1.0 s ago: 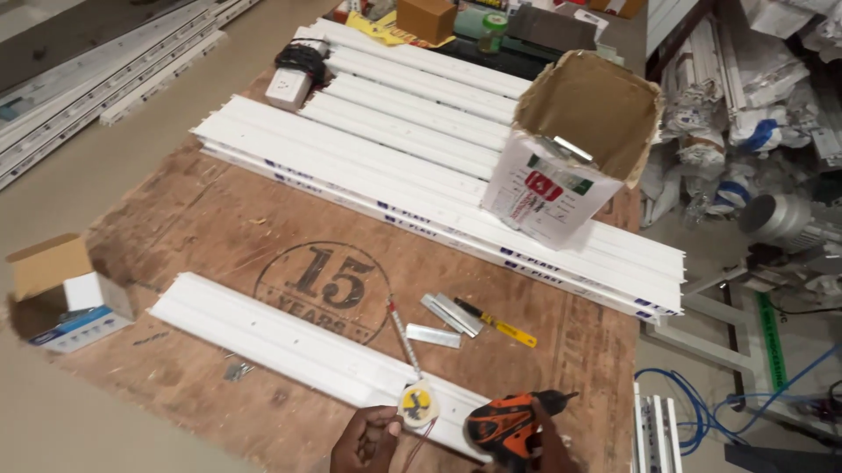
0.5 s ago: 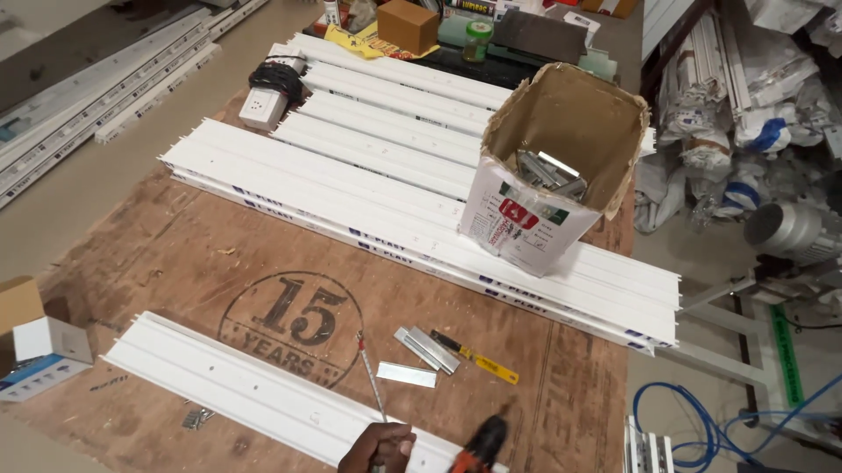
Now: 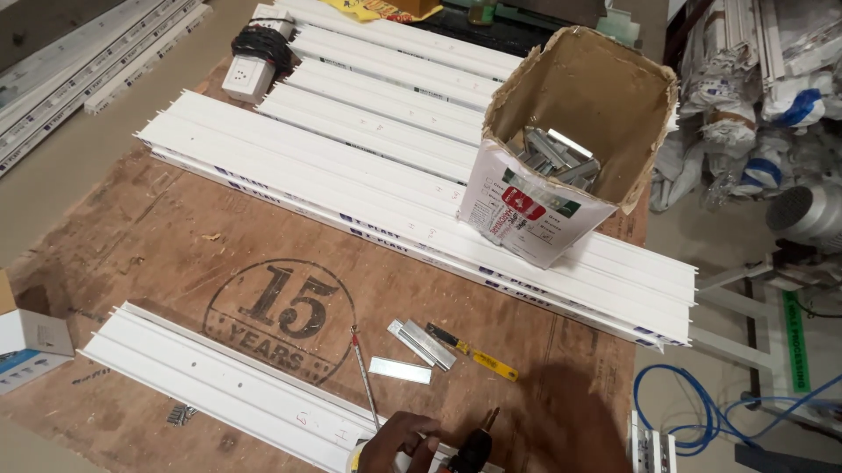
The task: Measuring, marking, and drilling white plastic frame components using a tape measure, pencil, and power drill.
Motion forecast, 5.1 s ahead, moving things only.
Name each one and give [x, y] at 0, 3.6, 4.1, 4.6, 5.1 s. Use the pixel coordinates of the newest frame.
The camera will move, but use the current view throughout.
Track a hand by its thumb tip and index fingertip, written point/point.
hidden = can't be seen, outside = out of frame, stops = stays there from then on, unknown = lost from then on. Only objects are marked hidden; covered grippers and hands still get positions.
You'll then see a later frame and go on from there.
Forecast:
orange and black cordless drill: hidden outside outside outside [492, 370]
tape measure: [360, 456] [391, 444] stops
long white plastic frame profile: [395, 213] [370, 224] stops
left hand: [431, 436]/[433, 429] [341, 302]/[329, 272] [344, 306]/[335, 276] [346, 310]/[337, 282] [348, 311]/[337, 282]

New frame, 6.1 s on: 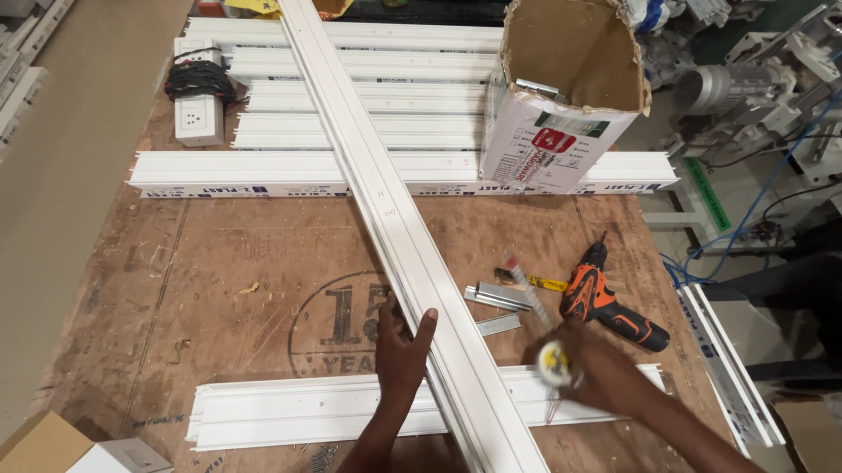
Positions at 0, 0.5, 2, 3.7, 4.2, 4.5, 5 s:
tape measure: [556, 364] [547, 270] [558, 258] stops
long white plastic frame profile: [395, 226] [393, 226] [392, 224] hidden hidden hidden [407, 253]
short metal reinforcement strip: [504, 293] [504, 293] [551, 302] hidden outside outside outside
right hand: [559, 395]/[539, 347] [540, 293]/[555, 257] [536, 315]/[547, 296] unknown

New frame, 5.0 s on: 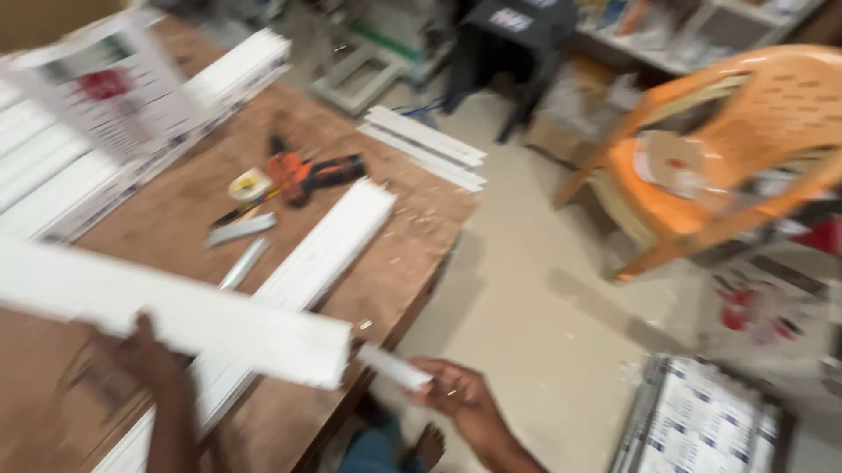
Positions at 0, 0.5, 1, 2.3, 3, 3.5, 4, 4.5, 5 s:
tape measure: [249, 185] [249, 185] [249, 185] [249, 185] [249, 185] [249, 185] [249, 185] [257, 202] [334, 289]
long white plastic frame profile: [118, 296] [39, 280] [59, 284] [56, 287] [57, 288] [48, 285] [48, 288] [24, 283] [34, 290]
short metal reinforcement strip: [393, 367] [380, 379] [370, 377] hidden hidden hidden hidden hidden hidden
left hand: [146, 316]/[91, 315] [153, 315]/[90, 318] [156, 313]/[91, 317] [159, 315]/[92, 320] [159, 316]/[90, 320] [161, 315]/[91, 320] [164, 321]/[93, 329] [159, 326]/[87, 327] [165, 320]/[92, 324]
right hand: [415, 396]/[407, 369] [407, 394]/[399, 375] [390, 388]/[380, 367] [357, 370]/[356, 356] [356, 369]/[353, 358] [376, 328]/[377, 320] [259, 224]/[264, 201] [257, 220]/[258, 197] [342, 290]/[325, 258]

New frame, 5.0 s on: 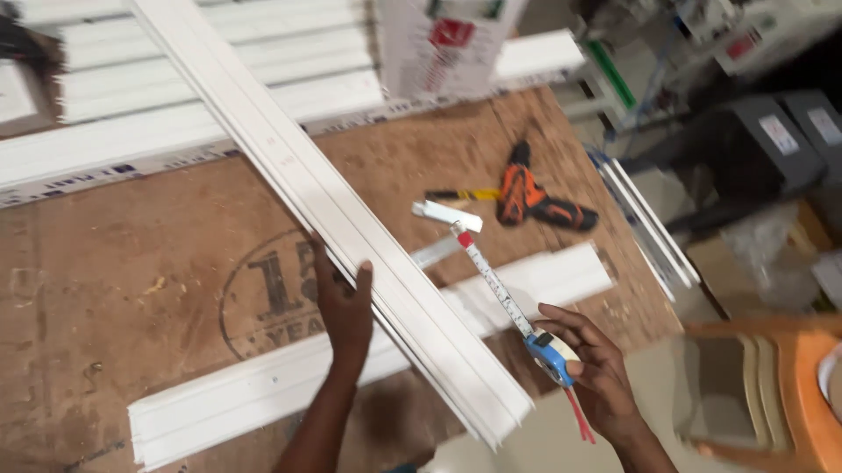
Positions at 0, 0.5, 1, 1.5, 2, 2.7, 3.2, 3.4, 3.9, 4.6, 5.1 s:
tape measure: [553, 356] outside outside outside outside [536, 461] [525, 446] [524, 445] [543, 467] outside [541, 454]
long white plastic frame profile: [296, 177] [320, 181] [315, 181] [316, 182] [317, 182] [328, 197] [328, 200] [325, 199] [327, 199] [335, 222] [316, 237]
left hand: [370, 267]/[314, 232] [370, 259]/[323, 227] [360, 255]/[314, 225] [365, 256]/[317, 225] [365, 255]/[317, 224] [369, 259]/[316, 226] [372, 259]/[318, 228] [372, 258]/[318, 227] [373, 259]/[319, 228] [379, 309]/[314, 278] outside
right hand: [571, 370]/[546, 312] outside outside outside outside [538, 448]/[544, 409] [527, 435]/[534, 394] [526, 433]/[536, 393] [547, 457]/[552, 415] outside [549, 470]/[563, 408]

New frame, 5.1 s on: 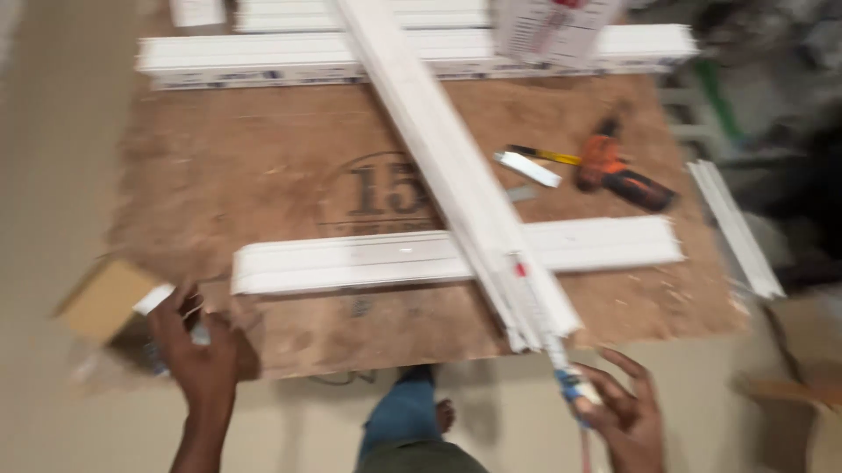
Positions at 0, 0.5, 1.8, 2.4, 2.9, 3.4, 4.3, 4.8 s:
tape measure: [576, 392] [563, 366] [559, 369] [557, 369] [563, 362] [559, 361] [558, 370] [556, 370]
left hand: [213, 308]/[193, 282] [114, 341]/[122, 324] [352, 323]/[353, 309] [337, 333]/[338, 321] [346, 329]/[344, 324] [428, 276]/[433, 267] [474, 234]/[481, 195] [471, 237]/[478, 197]
right hand: [582, 401]/[607, 356] [568, 354]/[579, 335] [575, 361]/[590, 339] [574, 360]/[588, 335] [579, 354]/[591, 331] [568, 359]/[589, 335] [570, 371]/[593, 356] [569, 379]/[593, 358]

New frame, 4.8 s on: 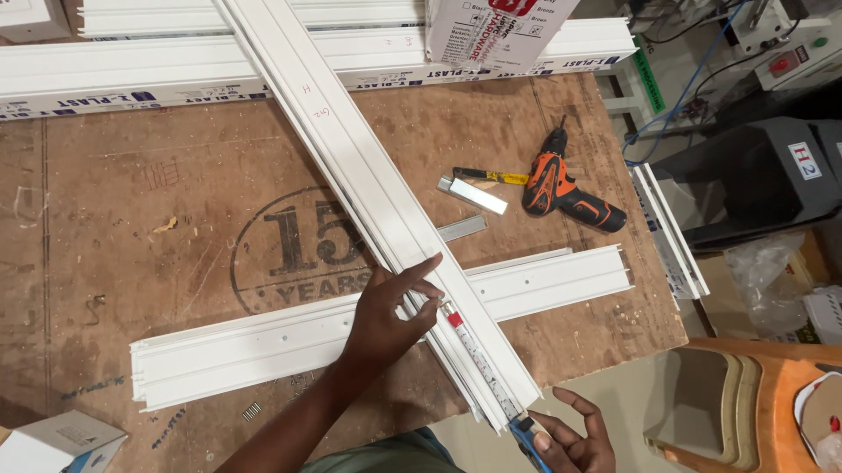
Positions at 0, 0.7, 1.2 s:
tape measure: [533, 443] [539, 301] [517, 294]
right hand: [541, 431]/[559, 396] [519, 310]/[560, 277] [562, 229]/[584, 189]

